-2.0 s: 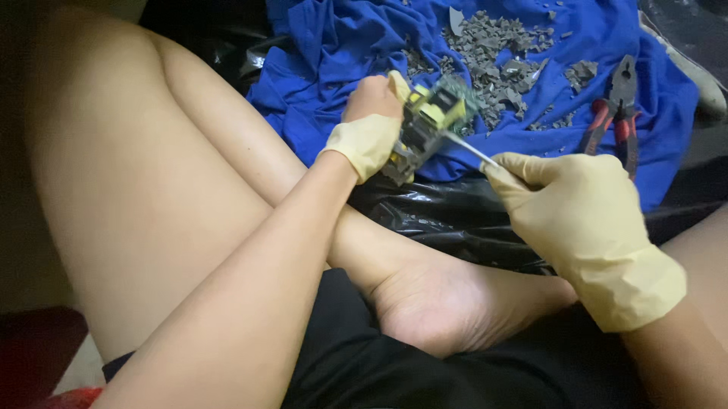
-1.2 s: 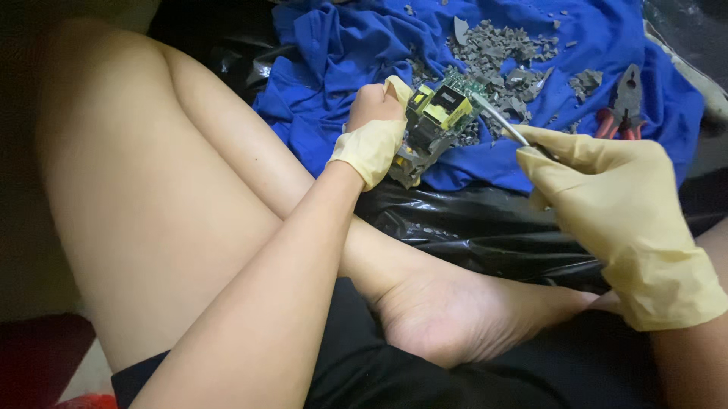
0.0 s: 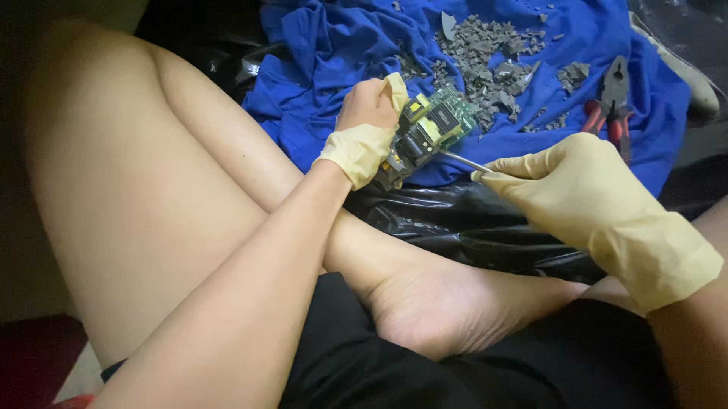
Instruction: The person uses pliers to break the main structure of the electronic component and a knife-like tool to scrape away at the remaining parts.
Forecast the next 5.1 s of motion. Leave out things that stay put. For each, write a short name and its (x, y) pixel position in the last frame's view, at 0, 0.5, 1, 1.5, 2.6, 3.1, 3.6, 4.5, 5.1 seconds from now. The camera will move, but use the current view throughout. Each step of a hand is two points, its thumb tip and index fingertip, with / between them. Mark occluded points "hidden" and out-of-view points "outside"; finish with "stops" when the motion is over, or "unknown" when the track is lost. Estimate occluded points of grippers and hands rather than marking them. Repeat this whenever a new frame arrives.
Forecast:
green circuit board with yellow transformer and gray coating: (424, 135) (419, 110) (420, 109) (428, 116) (414, 106) (415, 96) (421, 92) (424, 92) (440, 115)
flat screwdriver with amber handle: (482, 169) (474, 146) (474, 144) (482, 154) (475, 138) (528, 95) (531, 97) (526, 99) (511, 136)
left hand: (387, 93)/(385, 115) (379, 70)/(380, 107) (380, 73)/(381, 107) (377, 100)/(384, 105) (386, 83)/(388, 109) (392, 93)/(391, 116) (375, 106)/(373, 121) (368, 94)/(362, 100) (387, 82)/(390, 94)
right hand: (480, 186)/(485, 187) (470, 162)/(479, 156) (481, 161)/(490, 133) (479, 167)/(482, 180) (469, 149)/(466, 153) (528, 105)/(507, 110) (537, 109)/(509, 115) (534, 109)/(504, 116) (515, 140)/(483, 160)

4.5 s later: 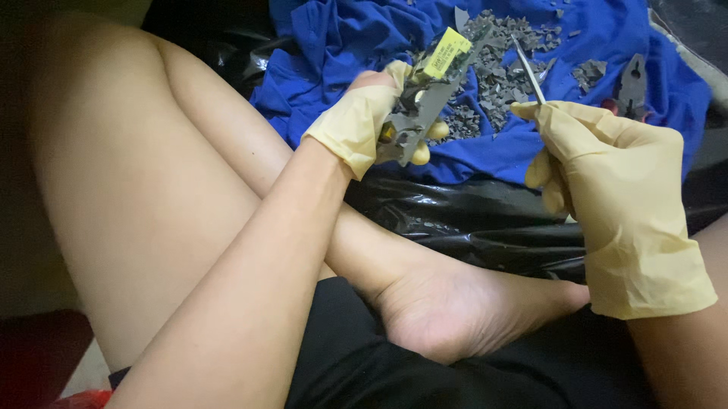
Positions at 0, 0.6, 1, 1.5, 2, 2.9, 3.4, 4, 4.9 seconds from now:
green circuit board with yellow transformer and gray coating: (432, 89) (449, 113) (445, 124) (429, 118) (431, 127) (437, 127) (431, 128) (432, 113) (431, 138)
flat screwdriver with amber handle: (540, 98) (524, 135) (523, 173) (507, 160) (488, 169) (488, 170) (481, 170) (489, 143) (486, 172)
left hand: (374, 90)/(368, 96) (394, 78)/(397, 90) (394, 95)/(399, 105) (379, 98)/(382, 103) (396, 99)/(390, 101) (397, 97)/(391, 103) (395, 101)/(396, 103) (387, 88)/(386, 102) (406, 89)/(401, 104)
right hand: (549, 108)/(517, 114) (529, 140)/(494, 160) (543, 182)/(506, 196) (510, 170)/(498, 176) (505, 177)/(482, 189) (497, 176)/(478, 190) (487, 178)/(468, 187) (498, 152)/(477, 156) (486, 188)/(485, 198)

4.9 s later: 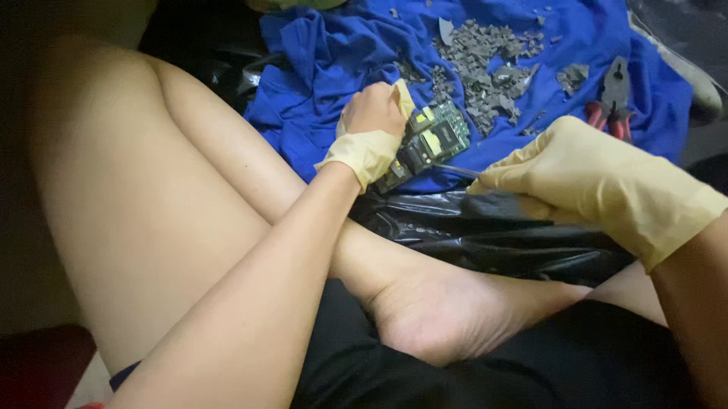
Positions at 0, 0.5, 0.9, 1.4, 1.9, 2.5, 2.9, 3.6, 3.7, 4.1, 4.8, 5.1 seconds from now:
green circuit board with yellow transformer and gray coating: (424, 143) (425, 136) (419, 131) (423, 122) (426, 125) (423, 130) (425, 129) (419, 131) (420, 129) (418, 90) (439, 75) (447, 77)
flat screwdriver with amber handle: (474, 175) (458, 182) (452, 166) (503, 124) (473, 160) (494, 148) (482, 155) (456, 150) (455, 147) (479, 124) (498, 112) (517, 110)
left hand: (397, 97)/(393, 111) (389, 99)/(390, 115) (380, 100)/(380, 117) (372, 97)/(379, 115) (375, 102)/(381, 111) (378, 111)/(379, 115) (380, 110)/(381, 117) (386, 90)/(381, 114) (385, 90)/(380, 113) (368, 65)/(364, 81) (383, 60)/(363, 22) (384, 60)/(373, 22)
right hand: (475, 190)/(475, 200) (459, 197)/(462, 193) (452, 181)/(453, 188) (488, 148)/(483, 155) (474, 172)/(481, 181) (497, 163)/(505, 165) (485, 169)/(496, 184) (462, 165)/(456, 172) (456, 162)/(449, 171) (488, 132)/(464, 139) (508, 116)/(481, 129) (512, 127)/(525, 97)

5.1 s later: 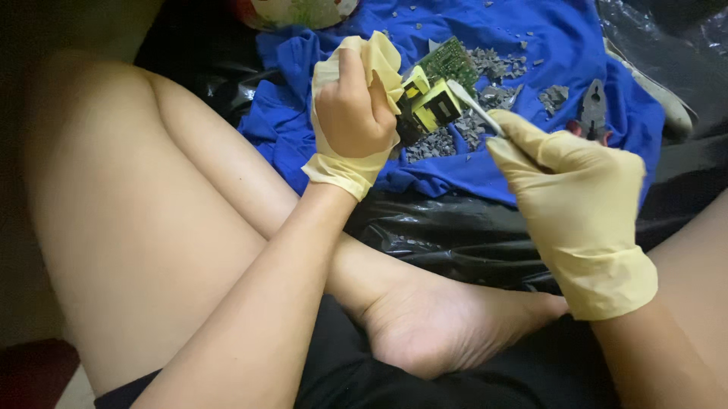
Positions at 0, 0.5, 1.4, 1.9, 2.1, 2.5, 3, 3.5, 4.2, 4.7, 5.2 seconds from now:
green circuit board with yellow transformer and gray coating: (432, 98) (434, 114) (428, 114) (404, 95) (402, 95) (362, 78) (363, 77) (375, 77) (383, 85) (403, 98) (398, 114)
flat screwdriver with amber handle: (497, 130) (504, 128) (515, 117) (518, 124) (501, 124) (478, 146) (478, 124) (430, 94) (460, 98) (463, 78) (463, 113)
left hand: (373, 80)/(363, 46) (373, 85)/(373, 83) (363, 94)/(368, 88) (336, 86)/(344, 74) (335, 91)/(340, 76) (329, 85)/(344, 82) (335, 84)/(353, 81) (348, 92)/(368, 85) (359, 91)/(383, 93) (353, 97)/(374, 100) (341, 91)/(359, 94)
right hand: (493, 145)/(504, 118) (503, 142)/(511, 118) (513, 135)/(525, 113) (515, 139)/(522, 124) (499, 143)/(506, 122) (482, 158)/(485, 148) (470, 145)/(479, 107) (443, 140)/(454, 100) (471, 127)/(481, 88) (479, 115)/(493, 74) (472, 136)/(481, 103)

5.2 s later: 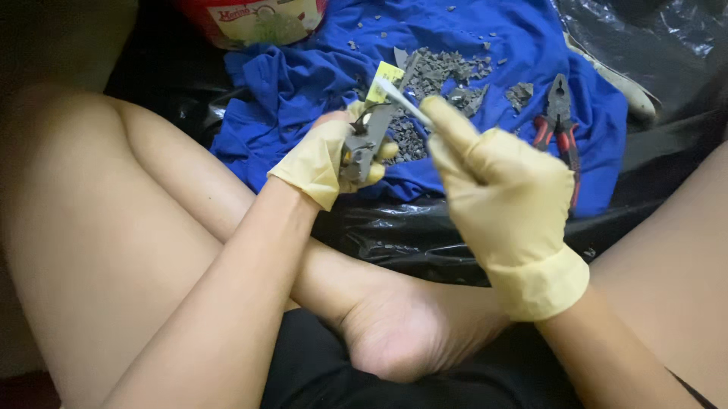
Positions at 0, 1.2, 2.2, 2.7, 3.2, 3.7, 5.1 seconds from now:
green circuit board with yellow transformer and gray coating: (373, 123) (348, 100) (390, 115) (385, 108) (400, 98) (402, 109) (410, 148)
flat screwdriver with amber handle: (425, 120) (406, 112) (438, 160) (513, 103) (519, 101) (443, 82) (480, 109)
left hand: (314, 104)/(333, 106) (319, 106)/(327, 106) (329, 112)/(329, 106) (327, 112)/(336, 92) (337, 157)/(347, 146) (354, 179)/(365, 171) (373, 193)/(377, 193)
right hand: (436, 142)/(442, 110) (410, 156)/(420, 93) (449, 173)/(440, 162) (517, 108)/(499, 104) (526, 109)/(502, 104) (466, 128)/(467, 78) (468, 84)/(458, 93)

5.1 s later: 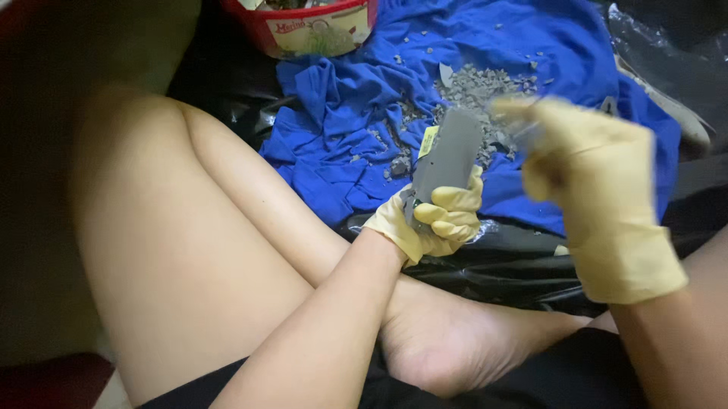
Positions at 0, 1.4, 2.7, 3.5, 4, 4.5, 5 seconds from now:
green circuit board with yellow transformer and gray coating: (444, 164) (440, 166) (443, 169) (445, 171) (442, 169) (446, 167) (469, 173)
flat screwdriver with amber handle: (526, 134) (501, 157) (504, 170) (473, 162) (463, 165) (484, 140) (607, 112)
left hand: (403, 205)/(407, 206) (473, 169)/(452, 182) (421, 176)/(418, 188) (410, 176)/(414, 189) (405, 178)/(412, 192) (402, 178)/(410, 191) (403, 185)/(410, 198)
right hand: (515, 110)/(504, 118) (529, 106)/(492, 135) (539, 124)/(513, 160) (513, 115)/(499, 130) (511, 112)/(490, 127) (562, 97)/(519, 129) (705, 110)/(565, 156)

